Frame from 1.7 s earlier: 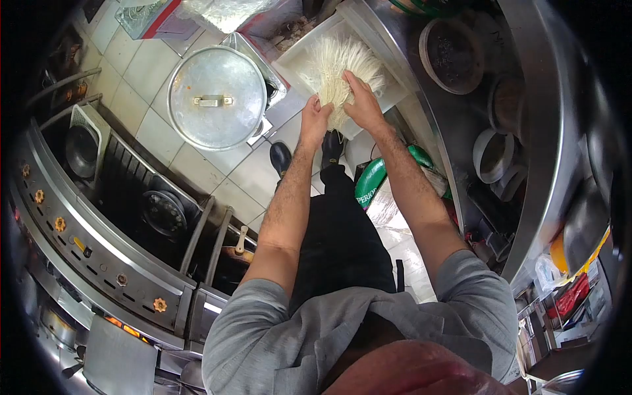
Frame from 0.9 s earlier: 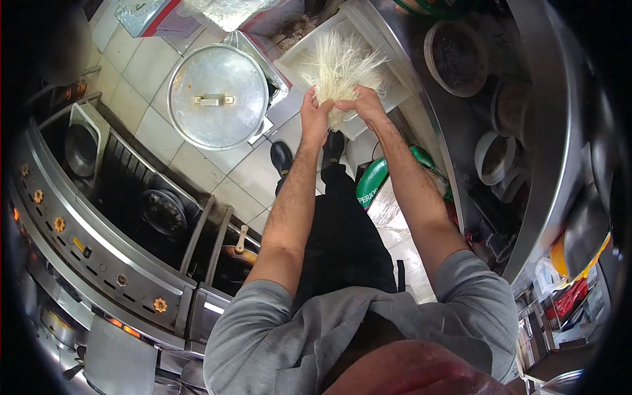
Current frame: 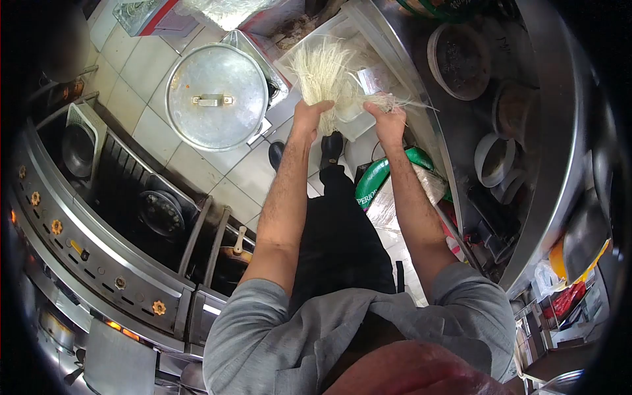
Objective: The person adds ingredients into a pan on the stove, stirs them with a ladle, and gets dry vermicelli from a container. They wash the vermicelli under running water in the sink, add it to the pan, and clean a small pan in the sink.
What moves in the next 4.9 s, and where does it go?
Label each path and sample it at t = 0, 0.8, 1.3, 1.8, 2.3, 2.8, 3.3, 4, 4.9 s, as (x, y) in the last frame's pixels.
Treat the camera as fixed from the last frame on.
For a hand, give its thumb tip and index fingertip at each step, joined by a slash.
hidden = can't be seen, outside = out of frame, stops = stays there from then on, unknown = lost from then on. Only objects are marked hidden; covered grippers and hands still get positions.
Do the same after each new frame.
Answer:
bundle of white vermicelli: (320, 83) (302, 87) (348, 44) (276, 141) (454, 391) (439, 385) (420, 383) (369, 386) (338, 378)
white faucet handle: hidden hidden hidden hidden hidden hidden outside (324, 387) (321, 384)
left hand: (331, 102)/(330, 92) (323, 108)/(318, 97) (365, 69)/(361, 58) (310, 208)/(307, 162) outside/(443, 378) (426, 388)/(432, 379) (417, 382)/(417, 378) (371, 385)/(369, 383) (341, 378)/(337, 376)
right hand: (365, 106)/(371, 99) (402, 76)/(403, 76) (401, 78)/(400, 75) (399, 207)/(397, 188) (373, 311)/(380, 306) (409, 362)/(412, 358) (400, 379)/(396, 378) (328, 383)/(324, 381) (318, 379)/(314, 379)

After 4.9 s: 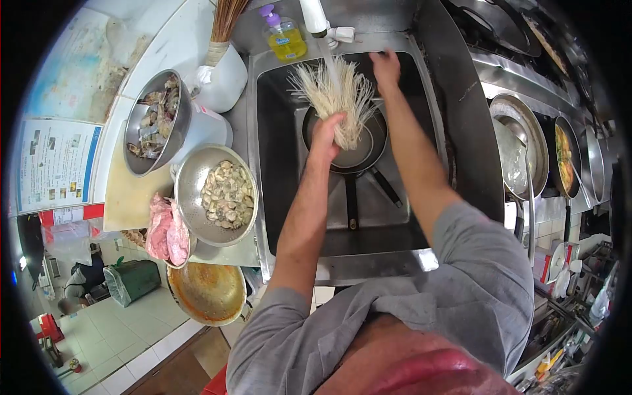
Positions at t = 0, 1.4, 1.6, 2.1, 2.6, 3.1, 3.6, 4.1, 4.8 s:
bundle of white vermicelli: (338, 101) (350, 98) (351, 105) (355, 83) (358, 89) (318, 111) (348, 82) (293, 127) (273, 248)
left hand: (342, 114)/(345, 107) (352, 98)/(346, 95) (341, 98)/(338, 99) (346, 104)/(328, 101) (348, 77)/(337, 67) (315, 98)/(311, 87) (335, 70)/(327, 65) (277, 126)/(269, 121) (242, 258)/(229, 240)
right hand: (370, 51)/(380, 47) (352, 106)/(349, 98) (345, 114)/(342, 105) (341, 83)/(338, 81) (372, 88)/(371, 93) (319, 56)/(311, 57) (356, 42)/(355, 31) (337, 27)/(341, 27) (399, 216)/(418, 195)

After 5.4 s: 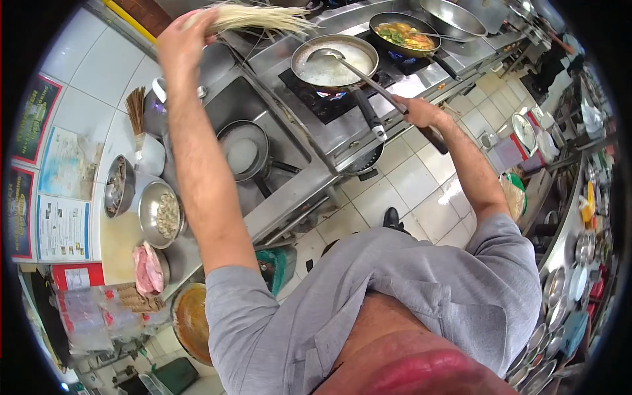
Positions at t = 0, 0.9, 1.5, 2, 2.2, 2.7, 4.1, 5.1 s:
bundle of white vermicelli: (249, 20) (338, 40) (351, 62) (351, 62) hidden hidden hidden hidden
long metal ladle with wooden handle: (380, 91) (422, 99) (375, 89) (392, 90) (382, 85) (402, 90) (402, 99) (384, 99)
small stained frying pan with black handle: (240, 151) (240, 151) (240, 151) (240, 151) (240, 151) (240, 151) (216, 156) (239, 139)
left hand: (213, 12)/(208, 13) (314, 39)/(310, 43) (307, 35)/(293, 28) (248, 155)/(237, 157) (256, 168)/(243, 165) (246, 168)/(237, 175) (218, 202)/(207, 197) (260, 168)/(262, 174)
right hand: (406, 119)/(392, 94) (492, 122)/(470, 97) (421, 105)/(405, 85) (445, 108)/(425, 90) (426, 103)/(408, 86) (434, 123)/(413, 99) (425, 139)/(413, 113) (393, 132)/(380, 107)

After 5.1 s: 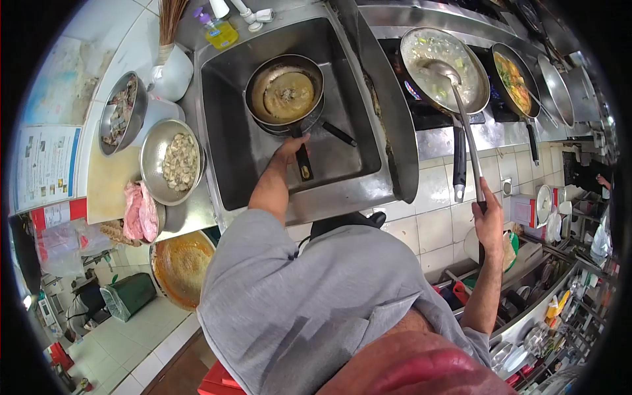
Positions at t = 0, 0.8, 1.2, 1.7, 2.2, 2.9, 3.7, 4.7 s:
long metal ladle with wooden handle: (468, 133) (472, 119) (475, 140) (467, 129) (485, 141) (503, 165) (491, 152) (485, 157)
left hand: (307, 134)/(305, 140) (273, 2)/(271, 17) (274, 6)/(272, 15) (260, 35)/(263, 34) (287, 80)/(275, 71) (297, 167)/(282, 156) (311, 175)/(296, 160) (312, 174)/(294, 159)
right hand: (479, 206)/(484, 177) (474, 197)/(486, 168) (486, 233)/(496, 199) (474, 204)/(482, 176) (491, 206)/(497, 181) (504, 221)/(510, 197) (487, 207)/(495, 182) (496, 183)/(496, 184)

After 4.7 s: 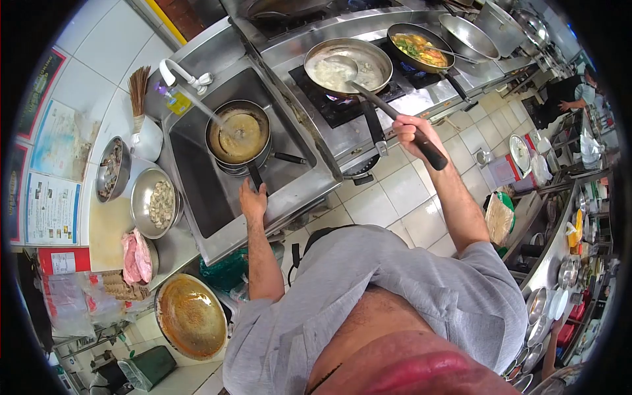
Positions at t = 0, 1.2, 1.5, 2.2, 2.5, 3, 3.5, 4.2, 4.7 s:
long metal ladle with wooden handle: (377, 101) (380, 99) (395, 92) (393, 107) (391, 90) (404, 109) (393, 97) (403, 103) (409, 102)
left hand: (263, 186)/(246, 178) (263, 185)/(246, 178) (263, 185)/(246, 178) (262, 185)/(245, 179) (262, 180)/(245, 175) (261, 174)/(245, 168) (257, 181)/(240, 175) (277, 186)/(257, 181) (279, 169)/(259, 162)
right hand: (400, 116)/(402, 117) (400, 114)/(401, 113) (401, 122)/(402, 105) (413, 151)/(404, 123) (414, 132)/(405, 109) (431, 153)/(416, 122) (424, 138)/(413, 114) (433, 138)/(422, 113) (452, 150)/(439, 124)

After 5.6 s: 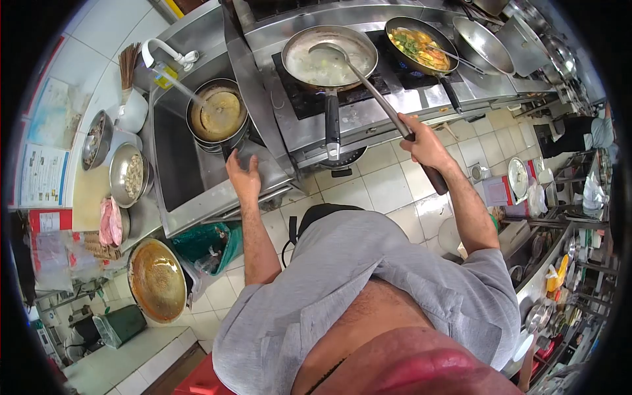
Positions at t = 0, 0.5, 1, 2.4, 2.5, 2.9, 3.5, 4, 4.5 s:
long metal ladle with wooden handle: (377, 97) (396, 82) (376, 79) (362, 83) (363, 83) (370, 94) stops
left hand: (254, 157)/(234, 150) (262, 158)/(243, 151) (285, 143)/(271, 130) (271, 154)/(264, 149) (273, 154)/(266, 149) (244, 152)/(236, 145) unknown
right hand: (406, 145)/(401, 115) (413, 121)/(409, 93) (391, 125)/(393, 100) (396, 133)/(391, 104) (395, 130)/(390, 100) (396, 122)/(393, 102) unknown

